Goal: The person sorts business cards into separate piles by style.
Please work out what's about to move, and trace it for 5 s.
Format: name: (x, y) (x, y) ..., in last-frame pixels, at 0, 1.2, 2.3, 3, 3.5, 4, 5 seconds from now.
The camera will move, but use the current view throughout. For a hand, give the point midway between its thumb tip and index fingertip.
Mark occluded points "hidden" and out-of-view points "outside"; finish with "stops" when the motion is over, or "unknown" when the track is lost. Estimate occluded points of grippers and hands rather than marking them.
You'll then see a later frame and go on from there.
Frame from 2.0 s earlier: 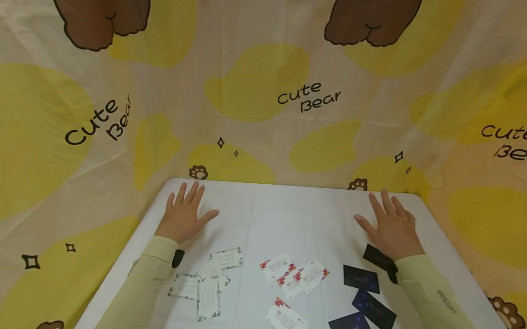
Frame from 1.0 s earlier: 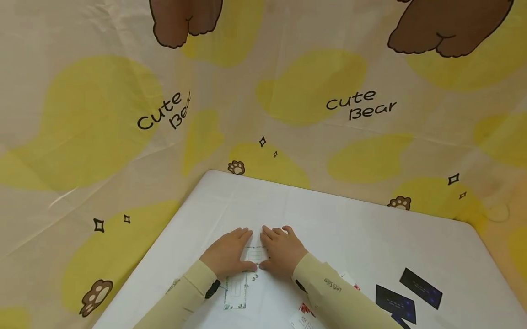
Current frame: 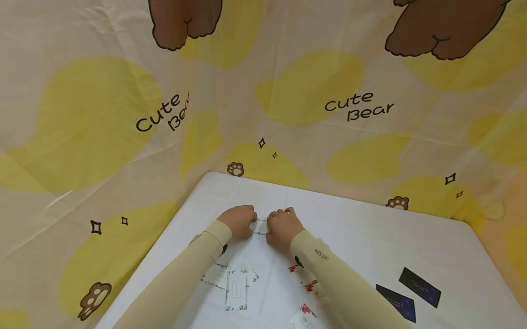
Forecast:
green leaf-bordered business card: (237, 290) (236, 281) (255, 225) (256, 225) (259, 225) (259, 225) hidden
green leaf-bordered business card: (248, 272) (248, 272) (248, 272) (248, 272) (241, 268) (246, 262) (257, 223)
left hand: (249, 230) (236, 272) (246, 227) (248, 225) (235, 263) (237, 265) (249, 223)
right hand: (265, 232) (246, 275) (262, 229) (263, 229) (243, 274) (253, 271) (263, 228)

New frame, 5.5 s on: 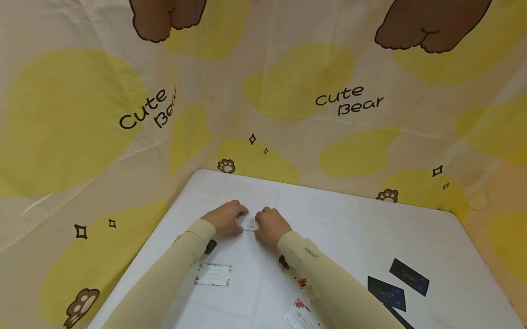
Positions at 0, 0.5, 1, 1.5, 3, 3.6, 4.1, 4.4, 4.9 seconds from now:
green leaf-bordered business card: (213, 274) (210, 273) (213, 277) (219, 274) (256, 225) stops
red floral business card: (299, 267) (299, 267) (299, 267) (299, 267) (299, 267) (312, 270) (312, 268) (310, 266) (309, 233)
left hand: (240, 222) (201, 275) (203, 278) (211, 277) (248, 225) (292, 272) (293, 271) (294, 268) (297, 230)
right hand: (253, 227) (216, 277) (219, 279) (229, 277) (268, 229) (307, 266) (303, 266) (304, 266) (309, 235)

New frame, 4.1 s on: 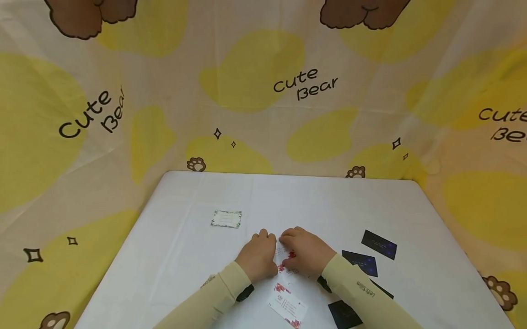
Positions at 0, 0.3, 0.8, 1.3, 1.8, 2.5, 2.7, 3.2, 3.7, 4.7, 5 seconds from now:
red floral business card: (281, 253) (279, 251) (278, 220) (281, 221) (281, 221) (281, 221) (281, 221) hidden hidden hidden hidden
red floral business card: (311, 263) (311, 263) (311, 263) (311, 263) (315, 263) (311, 262) (300, 252) (277, 220) stops
left hand: (269, 259) (269, 256) (271, 219) (275, 230) (305, 266) (301, 268) (292, 253) (272, 220) (274, 220) (281, 268) (285, 273)
right hand: (278, 253) (279, 253) (283, 223) (293, 231) (311, 260) (311, 262) (299, 251) (282, 221) (282, 223) (291, 262) (297, 266)

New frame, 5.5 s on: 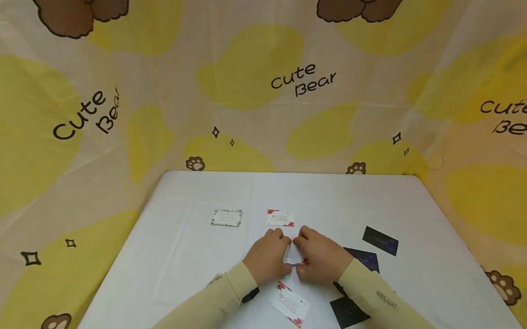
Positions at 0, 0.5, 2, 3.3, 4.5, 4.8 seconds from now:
red floral business card: (292, 253) (278, 216) stops
left hand: (285, 254) (272, 216) (272, 303) (274, 296) stops
right hand: (294, 253) (284, 219) (289, 308) (288, 296) stops

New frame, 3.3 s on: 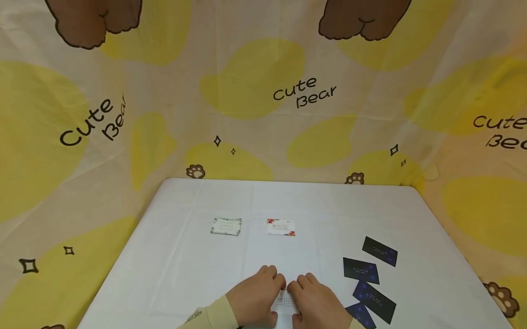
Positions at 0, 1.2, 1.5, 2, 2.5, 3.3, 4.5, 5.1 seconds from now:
red floral business card: (285, 306) (285, 304) (285, 307) (280, 238) (279, 226) (286, 229) stops
dark blue business card: (380, 251) (380, 251) (380, 251) (380, 251) (380, 251) (384, 249) (339, 234) (338, 234)
left hand: (275, 305) (276, 306) (276, 308) (272, 243) (273, 228) (357, 240) (328, 237) (351, 265)
right hand: (289, 305) (287, 311) (289, 308) (284, 244) (283, 230) (383, 250) (339, 237) (356, 258)

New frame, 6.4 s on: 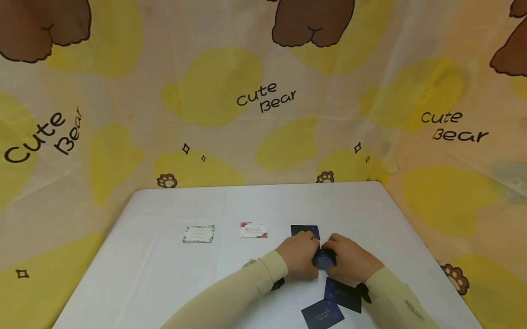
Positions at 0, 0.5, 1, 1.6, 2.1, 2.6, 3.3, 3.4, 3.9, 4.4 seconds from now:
dark blue business card: (324, 258) (308, 232) (309, 232) (307, 232) (307, 232) hidden hidden hidden hidden hidden
dark blue business card: (343, 295) (343, 295) (343, 295) (346, 293) (341, 279) (308, 232) (307, 232) (307, 232) (307, 232) hidden
left hand: (312, 260) (299, 232) (299, 233) (337, 290) (330, 277) (298, 232) (306, 261) (312, 286) (311, 314) unknown
right hand: (321, 260) (310, 235) (310, 237) (340, 288) (340, 282) (313, 232) (318, 249) (319, 267) (328, 316) unknown

